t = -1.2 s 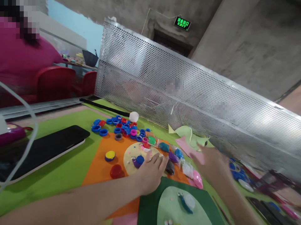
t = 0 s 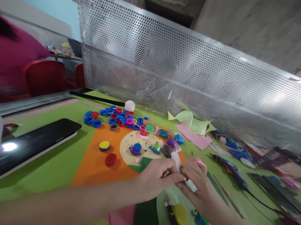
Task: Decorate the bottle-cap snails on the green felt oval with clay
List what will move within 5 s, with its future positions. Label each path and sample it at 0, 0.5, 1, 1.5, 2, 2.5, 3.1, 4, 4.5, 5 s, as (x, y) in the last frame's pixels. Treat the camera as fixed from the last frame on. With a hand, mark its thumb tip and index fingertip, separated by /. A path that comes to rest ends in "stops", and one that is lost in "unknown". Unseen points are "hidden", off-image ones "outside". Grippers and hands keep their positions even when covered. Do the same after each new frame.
small plastic bag of white clay: (176, 160) (179, 158) (191, 174) (191, 176) (189, 179) (191, 178) (198, 181) (195, 182) (190, 186) (189, 181)
left hand: (184, 175)/(172, 181) (178, 169)/(172, 178) (171, 166)/(171, 163) (175, 171)/(178, 138) (172, 176)/(178, 141) (170, 156)/(168, 138) (177, 169)/(180, 168) (180, 173)/(179, 175) (175, 171)/(175, 176) (175, 167)/(177, 169)
right hand: (177, 179)/(184, 184) (188, 175)/(188, 170) (185, 175)/(184, 164) (183, 177)/(184, 166) (183, 184)/(177, 168) (188, 164)/(182, 160) (191, 163)/(190, 165) (189, 165)/(188, 168) (183, 172)/(185, 181) (186, 166)/(185, 170)

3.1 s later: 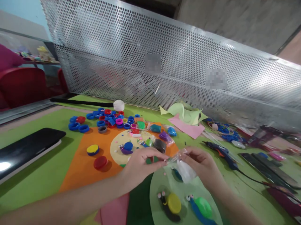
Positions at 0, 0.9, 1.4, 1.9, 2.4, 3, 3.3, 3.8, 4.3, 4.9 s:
small plastic bag of white clay: (185, 170) (182, 171) (177, 177) (177, 171) (178, 147) stops
left hand: (166, 162)/(169, 160) (169, 165)/(168, 167) (164, 164)/(165, 169) (164, 160)/(166, 161) (161, 160)/(164, 153) (163, 159)/(163, 146) (165, 164)/(159, 141) (161, 156)/(158, 141) (160, 156)/(159, 140) (167, 166)/(162, 141)
right hand: (178, 154)/(178, 156) (176, 156)/(176, 159) (172, 163)/(174, 172) (175, 157)/(175, 162) (185, 142)/(183, 138) (172, 163)/(165, 154) (169, 168)/(161, 163) (174, 164)/(168, 162) (175, 162)/(169, 161) (168, 169)/(168, 149)

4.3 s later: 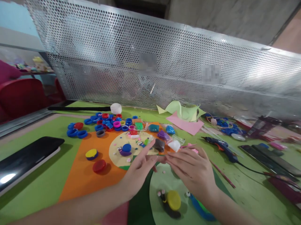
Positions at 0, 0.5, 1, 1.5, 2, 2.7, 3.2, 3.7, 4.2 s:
left hand: (157, 155)/(155, 140) (163, 164)/(158, 140) (164, 170)/(160, 143) (167, 178)/(167, 147) (167, 165)/(160, 144) (172, 173)/(160, 145) (172, 171)/(163, 148) (171, 171)/(163, 151) (172, 173)/(163, 151)
right hand: (172, 160)/(165, 159) (166, 167)/(164, 147) (168, 170)/(165, 151) (170, 173)/(163, 158) (171, 166)/(168, 156) (171, 168)/(166, 163) (171, 175)/(165, 165) (170, 177)/(167, 168) (171, 178)/(167, 172)

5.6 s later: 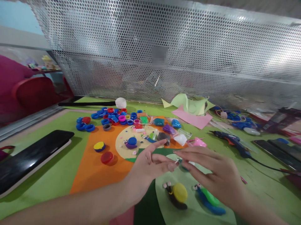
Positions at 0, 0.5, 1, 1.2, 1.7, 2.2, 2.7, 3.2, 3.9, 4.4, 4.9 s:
left hand: (176, 164)/(166, 141) (176, 163)/(165, 139) (177, 163)/(166, 138) (177, 164)/(166, 138) (176, 175)/(189, 165) (174, 178)/(191, 145) (181, 177)/(195, 156) (210, 184)/(218, 166) (206, 184)/(217, 167) (208, 187)/(211, 172) (210, 191)/(210, 173)
right hand: (184, 160)/(176, 157) (184, 168)/(176, 164) (180, 166)/(175, 163) (180, 168)/(174, 165) (184, 178)/(176, 166) (187, 176)/(182, 169) (197, 157)/(187, 149) (199, 146)/(192, 144) (198, 149)/(192, 147) stops

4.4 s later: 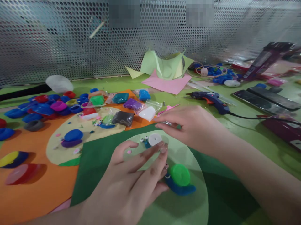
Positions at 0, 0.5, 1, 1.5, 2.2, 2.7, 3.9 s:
left hand: (166, 179)/(171, 155) (169, 184)/(171, 157) (173, 201)/(168, 163) (171, 204)/(170, 164) (171, 203)/(174, 162) (167, 199)/(173, 162) outside/(165, 170)
right hand: (159, 125)/(156, 126) (161, 124)/(156, 125) (160, 130)/(156, 134) (161, 133)/(157, 138) (160, 134)/(157, 138) (160, 134)/(158, 139) (163, 131)/(160, 135)

